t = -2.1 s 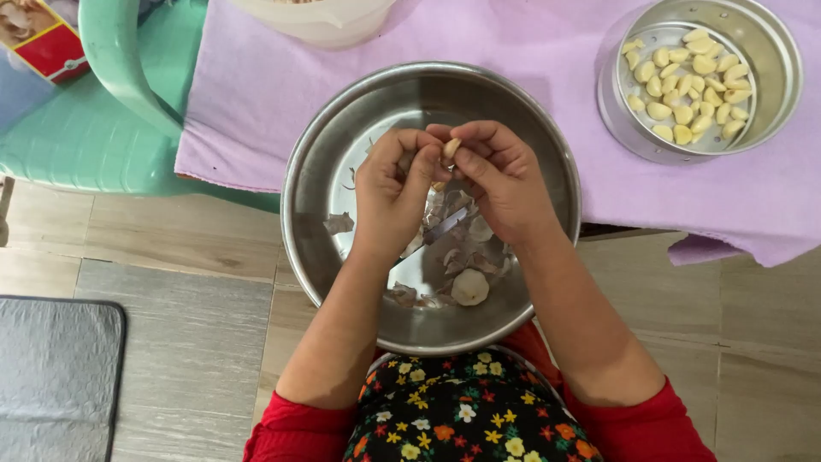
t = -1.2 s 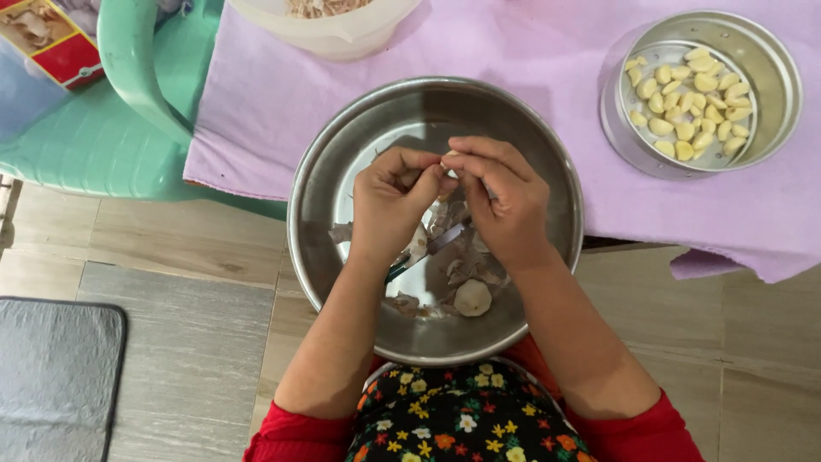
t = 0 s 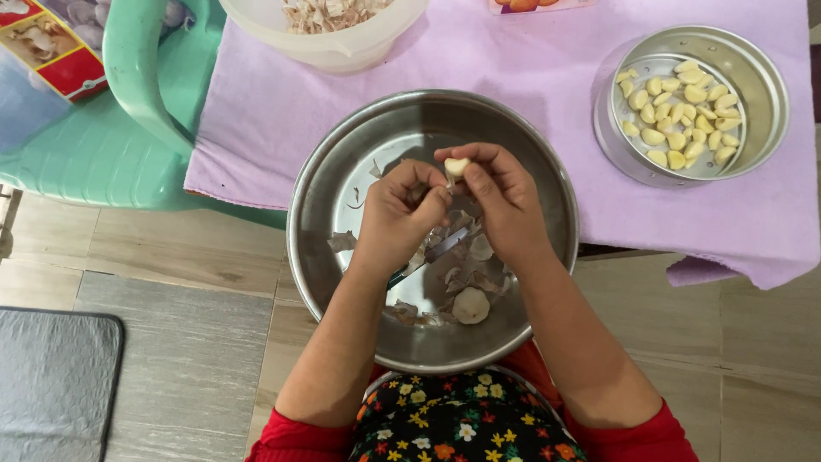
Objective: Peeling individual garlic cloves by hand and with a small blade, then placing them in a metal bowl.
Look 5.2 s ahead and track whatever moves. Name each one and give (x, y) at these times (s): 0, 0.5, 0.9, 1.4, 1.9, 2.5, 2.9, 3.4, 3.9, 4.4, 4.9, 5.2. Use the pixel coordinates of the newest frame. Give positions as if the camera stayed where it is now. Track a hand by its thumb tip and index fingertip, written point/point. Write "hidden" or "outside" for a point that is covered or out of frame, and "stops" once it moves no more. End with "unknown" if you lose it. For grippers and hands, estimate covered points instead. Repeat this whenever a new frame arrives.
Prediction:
pale yellow garlic clove: (455, 167) (494, 154) (494, 147) (500, 159) (509, 154) hidden hidden hidden hidden hidden hidden hidden
small garlic clove: hidden hidden hidden hidden hidden hidden (440, 196) (434, 209) (430, 220) (452, 170) (451, 175) (445, 183)
left hand: (445, 192)/(451, 188) (445, 200)/(450, 197) (430, 184)/(436, 183) (437, 179)/(433, 179) (416, 172)/(416, 168) (414, 169)/(418, 165) (417, 168)/(418, 162) (415, 166)/(416, 161) (414, 167)/(415, 162) (456, 179)/(450, 159) (456, 184)/(450, 165) (449, 193)/(451, 168)
right hand: (468, 165)/(451, 153) (512, 142)/(494, 145) (487, 154)/(499, 136) (504, 144)/(498, 145) (521, 133)/(510, 135) (766, 53)/(800, 24) (476, 173)/(480, 138) (438, 236)/(412, 216) (433, 229)/(422, 218) (461, 172)/(452, 159) (453, 178)/(457, 166) (446, 179)/(448, 176)

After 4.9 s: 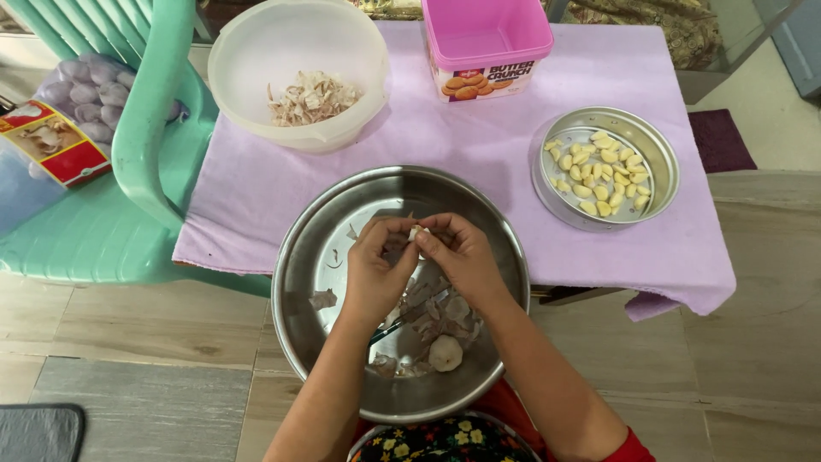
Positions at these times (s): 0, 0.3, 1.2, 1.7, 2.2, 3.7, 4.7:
left hand: (421, 239)/(414, 224) (416, 247)/(416, 226) (416, 260)/(419, 235) (418, 256)/(416, 223) (417, 257)/(421, 231) (405, 243)/(407, 240) (403, 243)/(409, 241)
right hand: (418, 235)/(421, 224) (412, 235)/(414, 233) (416, 245)/(416, 242) (409, 245)/(417, 235) (411, 247)/(418, 241) (412, 241)/(407, 226) (419, 236)/(408, 226)

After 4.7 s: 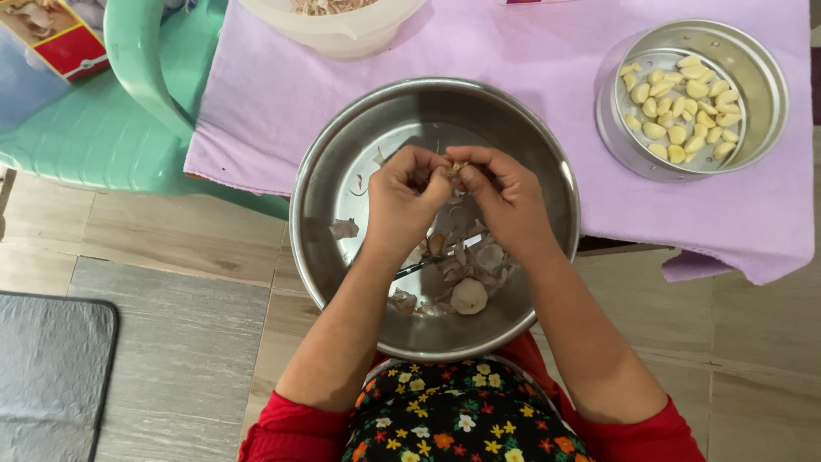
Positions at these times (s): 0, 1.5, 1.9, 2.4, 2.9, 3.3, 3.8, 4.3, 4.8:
small garlic clove: (457, 169) (462, 166) (462, 165) (458, 168) (464, 163) (480, 153) (461, 165) (461, 167) (455, 169)
left hand: (441, 174)/(448, 172) (452, 172)/(454, 172) (452, 170)/(455, 170) (447, 173)/(449, 175) (443, 175)/(447, 178) (424, 160)/(438, 165) (452, 165)/(455, 154) (451, 170)/(449, 165) (445, 172)/(446, 168)
right hand: (464, 167)/(451, 153) (455, 170)/(447, 144) (457, 172)/(453, 133) (456, 173)/(457, 131) (458, 169)/(455, 146) (479, 161)/(478, 132) (458, 174)/(460, 152) (460, 173)/(459, 153) (451, 177)/(455, 157)

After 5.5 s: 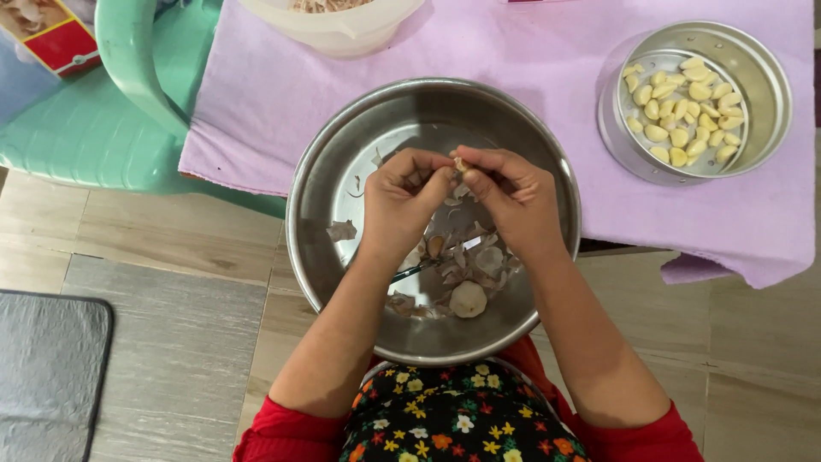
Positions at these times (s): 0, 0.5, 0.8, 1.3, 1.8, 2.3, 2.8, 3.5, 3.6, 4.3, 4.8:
small garlic clove: (462, 164) (461, 165) (457, 169) (455, 173) (462, 166) (469, 168) (469, 163) (469, 171) (468, 170) (456, 184) (464, 175)
left hand: (449, 171)/(454, 165) (451, 170)/(452, 162) (451, 171)/(452, 164) (443, 173)/(446, 169) (451, 164)/(456, 157) (455, 167)/(460, 159) (455, 173)/(464, 166) (451, 166)/(456, 171) (452, 170)/(456, 172) (433, 164)/(437, 167) (411, 149)/(415, 156)
right hand: (465, 172)/(462, 154) (459, 173)/(460, 154) (457, 175)/(456, 157) (451, 179)/(453, 160) (466, 167)/(462, 149) (464, 174)/(462, 152) (468, 167)/(467, 142) (467, 172)/(465, 151) (467, 174)/(463, 151) (457, 193)/(458, 166) (472, 179)/(465, 162)

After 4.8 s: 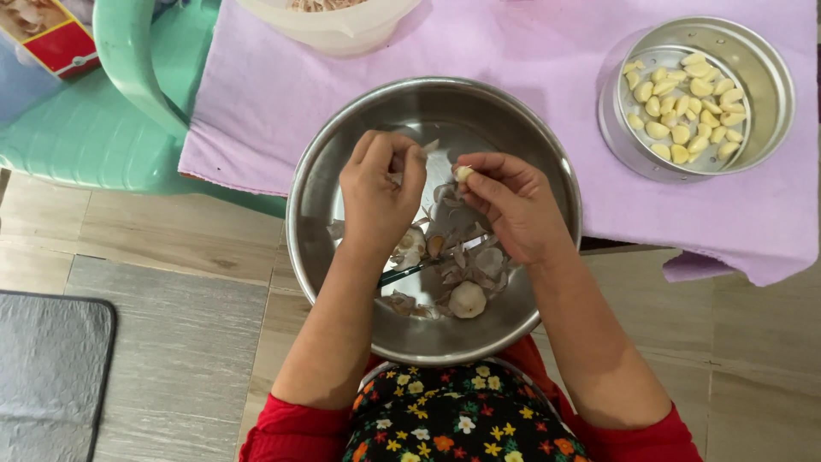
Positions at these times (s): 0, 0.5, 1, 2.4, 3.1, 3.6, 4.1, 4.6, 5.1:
small garlic clove: (463, 173) (466, 167) (464, 163) (474, 172) (488, 152) (471, 170) (470, 172) (480, 161) (475, 168)
left hand: (410, 148)/(414, 155) (452, 168)/(454, 169) (447, 170)/(447, 171) (423, 154)/(425, 158) (428, 156)/(433, 149) (462, 168)/(458, 164) (458, 168)/(454, 172) (462, 168)/(460, 170) (474, 172)/(466, 164)
right hand: (471, 177)/(465, 161) (467, 173)/(468, 157) (471, 167)/(471, 149) (470, 187)/(472, 156) (500, 158)/(490, 139) (477, 175)/(472, 154) (476, 176)/(473, 157) (492, 164)/(478, 145) (480, 175)/(477, 152)

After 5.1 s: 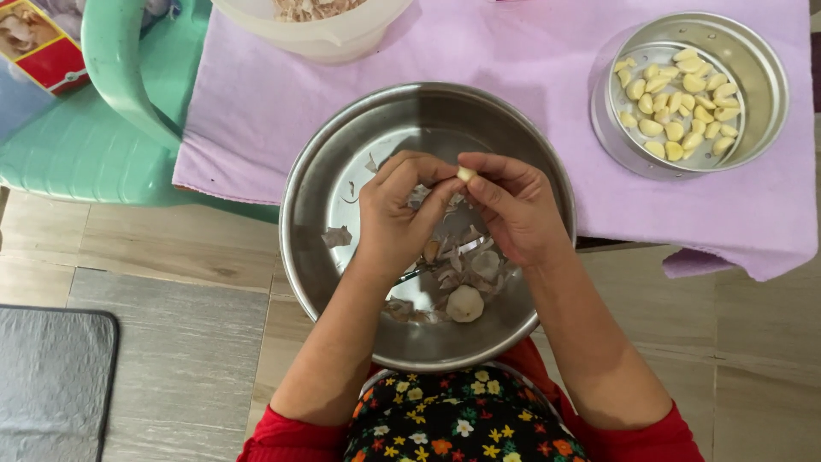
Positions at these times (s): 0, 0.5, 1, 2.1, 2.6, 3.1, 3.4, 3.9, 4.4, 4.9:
small garlic clove: (466, 173) (465, 176) (464, 175) (467, 173) (467, 167) (456, 174) (455, 177) (450, 183) (453, 180) (454, 176)
left hand: (463, 179)/(455, 171) (462, 181)/(452, 175) (463, 183)/(450, 180) (452, 175)/(450, 178) (466, 177)/(453, 161) (448, 175)/(446, 170) (448, 176)/(450, 172) (441, 179)/(444, 177) stops
right hand: (471, 179)/(468, 157) (471, 183)/(466, 162) (470, 182)/(465, 162) (475, 182)/(468, 159) (477, 175)/(463, 150) (457, 186)/(456, 160) (456, 183)/(453, 163) (451, 183)/(448, 167) (455, 180)/(451, 162) (458, 177)/(455, 161)

